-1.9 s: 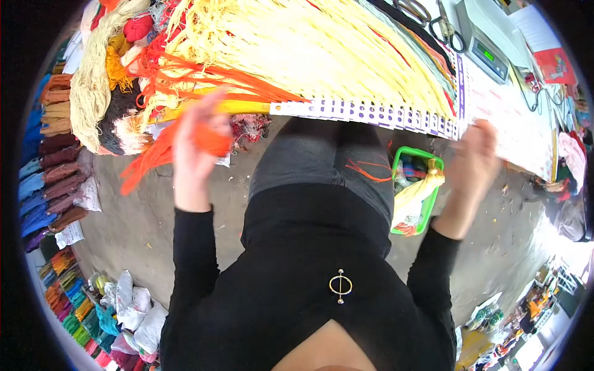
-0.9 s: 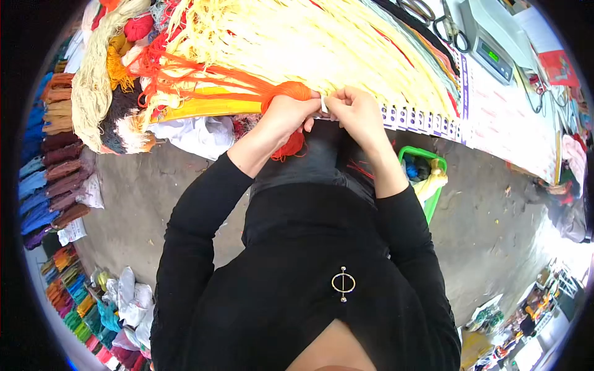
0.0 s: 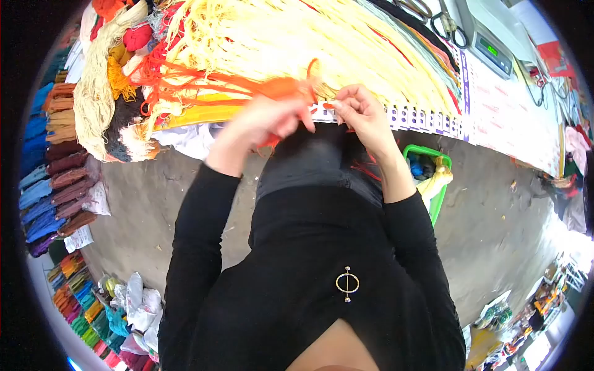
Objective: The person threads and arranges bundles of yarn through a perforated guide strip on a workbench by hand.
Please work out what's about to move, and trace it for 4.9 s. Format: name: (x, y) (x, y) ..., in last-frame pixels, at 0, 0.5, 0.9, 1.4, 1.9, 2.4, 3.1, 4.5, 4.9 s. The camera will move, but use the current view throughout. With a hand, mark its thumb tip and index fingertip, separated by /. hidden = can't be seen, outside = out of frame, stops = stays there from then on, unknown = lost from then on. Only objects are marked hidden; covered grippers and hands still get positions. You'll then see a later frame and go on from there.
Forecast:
orange yarn bundle: (278, 90) (165, 114) (288, 133) (294, 145) (291, 145) (291, 144) (292, 142) (171, 153) (290, 143)
orange yarn strands: (314, 74) (244, 88) hidden hidden hidden hidden hidden hidden hidden
orange yarn strands: hidden hidden hidden (324, 140) (325, 138) (322, 139) (326, 136) (467, 164) (414, 144)
left hand: (305, 108)/(309, 112) (135, 72)/(140, 68) (303, 113)/(329, 116) (289, 103)/(318, 103) (290, 102)/(322, 104) (291, 102)/(322, 100) (290, 101)/(325, 96) (124, 140)/(133, 114) (302, 96)/(323, 103)
right hand: (333, 106)/(335, 101) (335, 106)/(335, 106) (307, 144)/(307, 143) (342, 138)/(334, 146) (346, 139)/(338, 147) (337, 143)/(329, 150) (345, 142)/(338, 149) (546, 170)/(541, 171) (346, 107)/(343, 108)

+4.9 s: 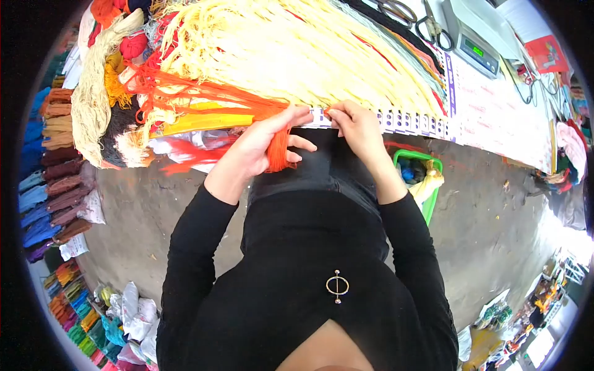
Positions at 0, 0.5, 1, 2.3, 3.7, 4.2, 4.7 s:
orange yarn bundle: (278, 148) (283, 104) (270, 106) (239, 133) (279, 144) (168, 149) (292, 148)
orange yarn strands: hidden hidden hidden hidden (312, 146) (429, 153) (412, 150)
left hand: (288, 103)/(309, 109) (319, 109)/(322, 111) (302, 105)/(305, 114) (262, 116)/(285, 118) (281, 102)/(314, 114) (119, 146)/(127, 129) (308, 109)/(322, 112)
right hand: (331, 113)/(329, 114) (325, 109)/(328, 113) (327, 112)/(334, 109) (300, 147)/(300, 140) (320, 158)/(322, 159) (537, 189)/(532, 192) (346, 117)/(343, 114)

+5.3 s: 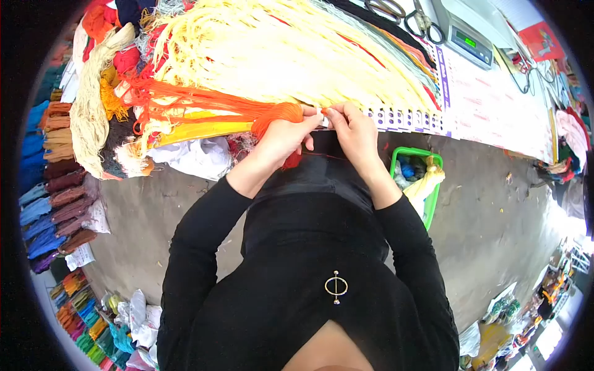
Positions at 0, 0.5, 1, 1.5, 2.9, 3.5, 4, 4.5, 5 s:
orange yarn bundle: (280, 115) (282, 107) (258, 98) (172, 129) (217, 113) (257, 144) (286, 152) stops
white perforated guide strip: (323, 119) (319, 116) (310, 122) (301, 124) (297, 123) (305, 121) stops
orange yarn strands: hidden hidden (295, 98) (242, 100) hidden hidden hidden hidden hidden
left hand: (321, 117)/(321, 118) (314, 113)/(316, 117) (281, 105)/(289, 104) (143, 88)/(156, 79) (233, 100)/(254, 101) (276, 128)/(306, 124) (275, 109)/(319, 113) (273, 108)/(321, 117) (269, 106)/(317, 113)
right hand: (330, 111)/(332, 112) (326, 111)/(331, 111) (327, 114)/(330, 110) (329, 115)/(328, 116) (313, 123)/(324, 116) (295, 159)/(297, 152) (330, 148)/(324, 155) (331, 146)/(326, 154) (317, 152)/(314, 151)

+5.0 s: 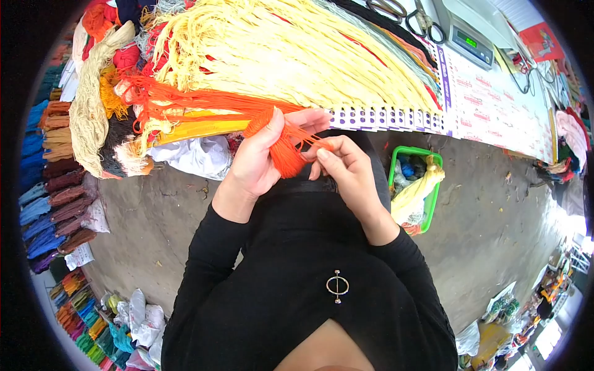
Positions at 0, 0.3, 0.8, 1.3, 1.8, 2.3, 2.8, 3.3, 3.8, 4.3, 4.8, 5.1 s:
orange yarn bundle: (285, 151) (275, 149) (266, 149) (215, 159) (200, 155) (290, 111) (295, 103) (269, 94) (176, 129) (292, 154) (304, 159) (302, 157)
white perforated guide strip: (334, 119) (334, 119) (334, 119) (334, 119) (334, 119) (333, 120) (332, 115) (324, 120) (311, 121) (328, 119) stops
orange yarn strands: (316, 143) (306, 152) (311, 147) (397, 138) (448, 168) (412, 142) (366, 115) (317, 92) (246, 100) hidden hidden hidden
left hand: (272, 104)/(320, 111) (267, 105)/(303, 111) (260, 102)/(297, 106) (172, 125)/(175, 136) (180, 124)/(195, 107) (327, 113)/(330, 115) (332, 110)/(332, 113) (297, 94)/(308, 88) (143, 90)/(147, 84) (295, 119)/(327, 124) (307, 121)/(339, 132) (297, 113)/(338, 122)
right hand: (319, 150)/(317, 150) (317, 156)/(315, 158) (332, 147)/(327, 154) (487, 146)/(482, 137) (489, 128)/(492, 119) (341, 113)/(341, 112) (336, 111)/(338, 111) (340, 114)/(344, 109) (341, 112)/(341, 114) (311, 153)/(308, 151) (316, 154)/(314, 155) (332, 149)/(327, 153)

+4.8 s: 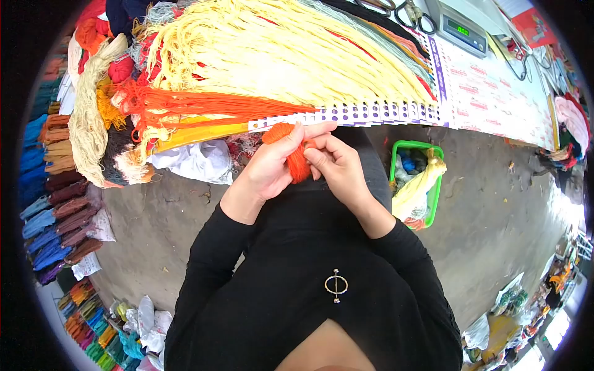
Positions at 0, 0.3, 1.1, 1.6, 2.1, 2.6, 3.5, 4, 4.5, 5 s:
orange yarn bundle: (295, 158) (293, 156) (272, 149) (271, 149) (252, 160) (169, 167) (296, 103) (276, 105) (292, 105) (182, 135)
white perforated guide strip: (308, 117) (308, 117) (308, 117) (308, 117) (308, 117) (308, 117) (335, 112) (329, 118) (338, 117) (311, 121)
orange yarn strands: hidden (311, 142) (310, 147) (312, 151) (362, 135) (414, 192) (350, 180) (348, 178) (342, 164) (297, 143)
left hand: (295, 120)/(330, 128) (285, 112)/(327, 119) (263, 106)/(304, 110) (264, 105)/(302, 108) (217, 118)/(232, 137) (121, 154)/(131, 130) (331, 109)/(335, 113) (307, 104)/(312, 112) (324, 118)/(326, 132) (145, 101)/(152, 94)
right hand: (308, 152)/(306, 154) (322, 146)/(318, 150) (332, 148)/(328, 159) (337, 144)/(330, 159) (424, 129)/(418, 128) (541, 151)/(537, 146) (341, 107)/(343, 110) (340, 112)/(345, 109) (348, 110)/(346, 109) (345, 107)/(346, 116)

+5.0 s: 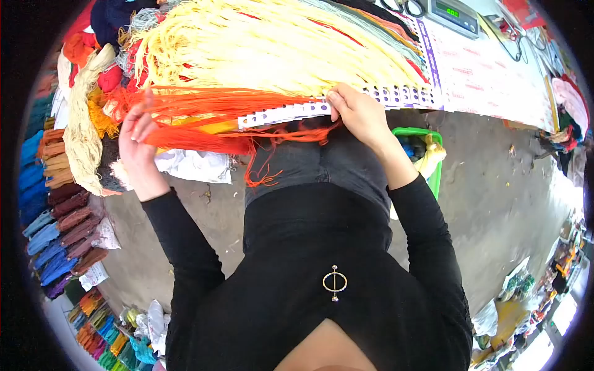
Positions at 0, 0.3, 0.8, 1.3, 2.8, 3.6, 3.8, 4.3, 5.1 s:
orange yarn bundle: (172, 137) (159, 137) (282, 153) (276, 151) (183, 156) (287, 93) (280, 97) (289, 106) (272, 138)
white perforated guide strip: (297, 111) (298, 112) (304, 106) (304, 106) (304, 106) (334, 100) (333, 104) (342, 105) (297, 111)
orange yarn strands: hidden hidden hidden (303, 140) (452, 139) (393, 115) (376, 109) (329, 96) hidden
left hand: (133, 108)/(139, 99) (144, 113)/(163, 102) (281, 113)/(315, 113) (267, 110)/(303, 110) (143, 129)/(165, 101) (331, 99)/(335, 103) (320, 94)/(322, 98) (341, 113)/(343, 119) (288, 123)/(315, 123)
right hand: (332, 95)/(335, 104) (333, 108)/(331, 107) (307, 144)/(302, 147) (321, 140)/(315, 148) (505, 111)/(508, 101) (339, 96)/(341, 95) (338, 98)/(344, 97) (343, 97)/(344, 95) (293, 149)/(292, 147)

